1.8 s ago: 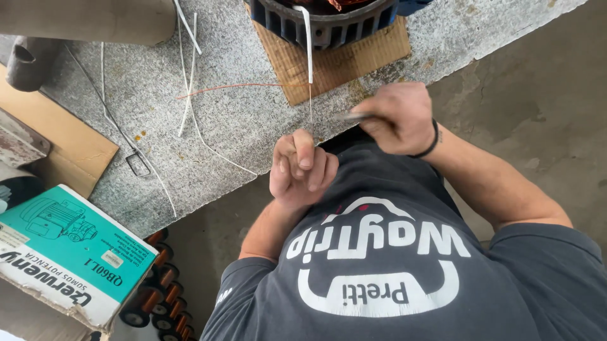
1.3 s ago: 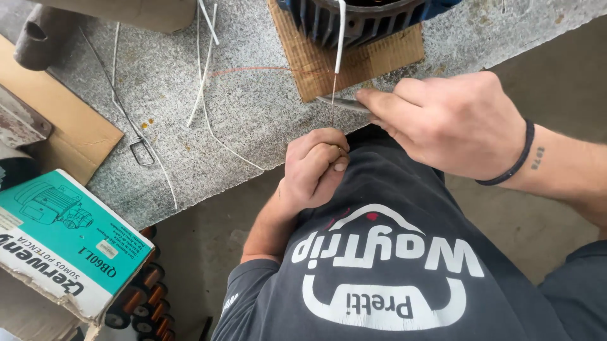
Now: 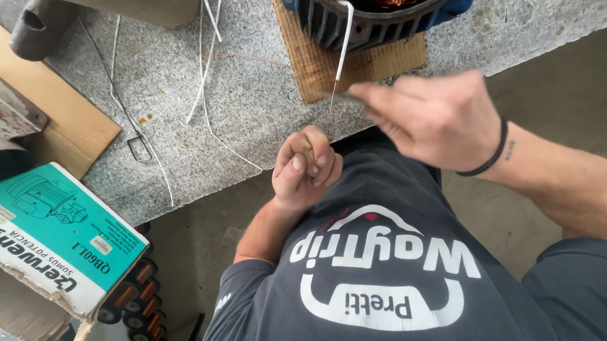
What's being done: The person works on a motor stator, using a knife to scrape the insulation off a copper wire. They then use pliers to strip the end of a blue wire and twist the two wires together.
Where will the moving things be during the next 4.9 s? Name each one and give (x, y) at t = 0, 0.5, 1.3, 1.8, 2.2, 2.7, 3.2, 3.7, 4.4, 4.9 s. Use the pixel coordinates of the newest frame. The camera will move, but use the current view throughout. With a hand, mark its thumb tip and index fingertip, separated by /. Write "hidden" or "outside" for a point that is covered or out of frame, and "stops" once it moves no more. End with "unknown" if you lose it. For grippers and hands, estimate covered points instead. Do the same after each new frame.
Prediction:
small steel knife: (341, 96) (336, 84) (340, 100) (341, 83) (346, 98) (339, 115) (327, 123) (356, 114) (350, 82) (349, 109)
thin copper lead wire: (332, 102) (331, 105) (319, 104) (324, 99) (322, 111) (321, 106) (324, 105) (339, 102) stops
left hand: (293, 159)/(305, 169) (288, 161)/(300, 172) (320, 163)/(316, 157) (323, 163)/(316, 162) (335, 182)/(327, 180) (282, 169)/(294, 179) (281, 168)/(295, 180) (343, 171)/(336, 168) (344, 172)/(341, 167) (346, 172)/(343, 168)
right hand: (367, 117)/(353, 97) (350, 115)/(340, 94) (356, 125)/(348, 106) (365, 115)/(360, 98) (368, 115)/(359, 96) (361, 113)/(351, 95) (352, 115)/(337, 97) (388, 113)/(376, 101) (399, 93)/(377, 72) (402, 97)/(377, 77)

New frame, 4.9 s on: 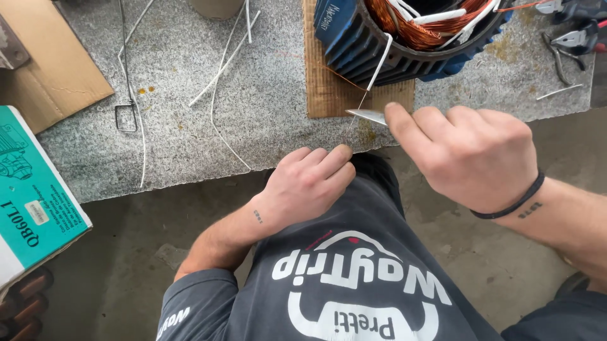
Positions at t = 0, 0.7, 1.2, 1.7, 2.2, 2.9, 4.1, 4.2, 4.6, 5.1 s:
small steel knife: (372, 116) (419, 120) (403, 146) (367, 142) (365, 120) (353, 117) (370, 106) (376, 123) (379, 94) (377, 102)
thin copper lead wire: (356, 116) (379, 122) (379, 122) (374, 112) (359, 112) (351, 113) (359, 98) stops
thin copper lead wire: (332, 70) (332, 70) (357, 114) (352, 122) (343, 122) (369, 119) (364, 116) (362, 113) stops
left hand: (343, 179)/(342, 175) (317, 143)/(313, 140) (345, 140)/(338, 136) (332, 144)/(339, 133) (319, 146)/(328, 134) (366, 174)/(371, 167) (356, 174)/(355, 166) (353, 173)/(353, 166) (353, 172)/(354, 165) (346, 170)/(350, 163)
right hand: (418, 114)/(401, 95) (408, 133)/(398, 130) (375, 164)/(373, 151) (351, 154)/(353, 143) (344, 138)/(342, 126) (322, 130)/(322, 127) (401, 111)/(393, 102) (401, 114)/(391, 107) (406, 109)/(407, 105) (411, 118)/(404, 109)

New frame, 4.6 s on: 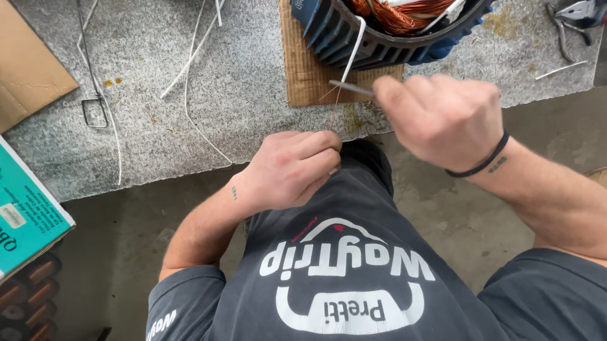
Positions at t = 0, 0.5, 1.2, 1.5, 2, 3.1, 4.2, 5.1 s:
small steel knife: (356, 88) (354, 96) (362, 95) (350, 106) (346, 102) (340, 122) (333, 134) (351, 87)
left hand: (331, 171)/(330, 164) (323, 168)/(328, 161) (310, 153)/(302, 143) (309, 147)/(304, 139) (312, 149)/(309, 142) (313, 151)/(304, 150) (310, 163)/(324, 172) (284, 161)/(298, 173)
right hand: (384, 104)/(385, 100) (390, 114)/(382, 104) (403, 125)/(399, 105) (392, 127)/(389, 114) (397, 119)/(390, 101) (388, 123)/(386, 113) (366, 119)/(364, 115) (362, 109)/(365, 104)

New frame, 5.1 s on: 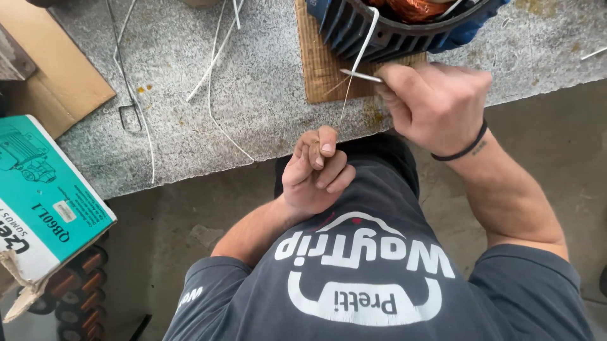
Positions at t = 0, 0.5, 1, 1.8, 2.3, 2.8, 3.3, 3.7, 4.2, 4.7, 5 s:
small steel knife: (365, 77) (362, 77) (358, 89) (372, 81) (374, 120) (370, 90) (353, 83) (348, 111) (355, 78) (338, 101) (341, 94)
left hand: (300, 155)/(313, 167) (303, 152)/(317, 165) (302, 154)/(317, 168) (301, 154)/(314, 168) (342, 165)/(347, 165) (329, 165)/(337, 171) (299, 158)/(313, 169) (297, 154)/(310, 168) (296, 161)/(308, 169) stops
right hand: (377, 99)/(381, 94) (376, 95)/(382, 88) (370, 101)/(379, 92) (382, 98)/(391, 89) (385, 138)/(378, 116) (379, 117)/(370, 98) (369, 101)/(367, 83) (363, 119)/(354, 99) (361, 109)/(354, 88) (349, 103)/(344, 84) (348, 107)/(344, 90)

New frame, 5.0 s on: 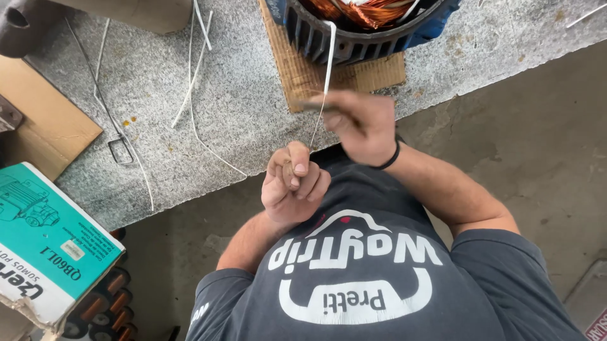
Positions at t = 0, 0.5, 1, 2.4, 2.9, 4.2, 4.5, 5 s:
small steel knife: (315, 105) (323, 136) (327, 127) (348, 129) (326, 96) (337, 100) (351, 78) (355, 77)
thin copper lead wire: (317, 123) (316, 120) (317, 115) (323, 119) (324, 115) (329, 109) stops
left hand: (276, 179)/(290, 185) (283, 173)/(299, 183) (329, 171)/(327, 166) (315, 183)/(320, 182) (323, 173)/(326, 163) (310, 153)/(301, 150) (318, 149)/(304, 152) (314, 148)/(300, 153)
right hand: (324, 117)/(317, 101) (338, 131)/(329, 118) (347, 125)/(335, 112) (362, 131)/(354, 111) (379, 91)/(335, 81) (387, 106)/(360, 89) (393, 104)/(369, 89) (384, 109)/(368, 93)

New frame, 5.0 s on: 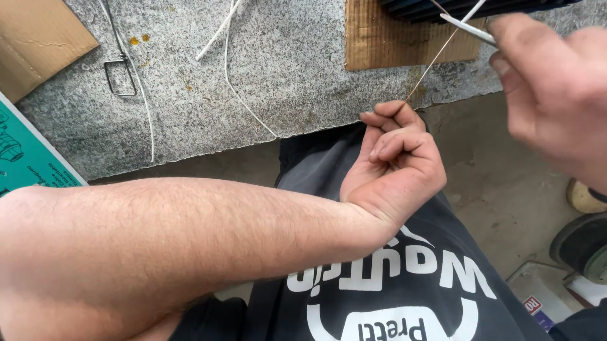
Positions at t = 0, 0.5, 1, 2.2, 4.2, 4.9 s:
small steel knife: (471, 30) (480, 33) (511, 39) (486, 52) (562, 31) (562, 31)
thin copper lead wire: (440, 7) (440, 7) (440, 7) hidden (416, 76) (417, 77)
thin copper lead wire: (431, 66) (437, 71) (425, 72) (445, 123) (412, 84) (410, 86)
dark-handled pliers: hidden hidden hidden outside outside (459, 125)
left hand: (377, 114)/(364, 117) (385, 132)/(378, 117) (387, 148)/(387, 146) (456, 39)/(436, 31) (400, 114)/(422, 103) (391, 122)/(399, 118)
right hand: (494, 77)/(484, 53) (498, 72)/(487, 53) (494, 53)/(485, 45) (454, 61)/(466, 54) outside (426, 142)/(413, 122)

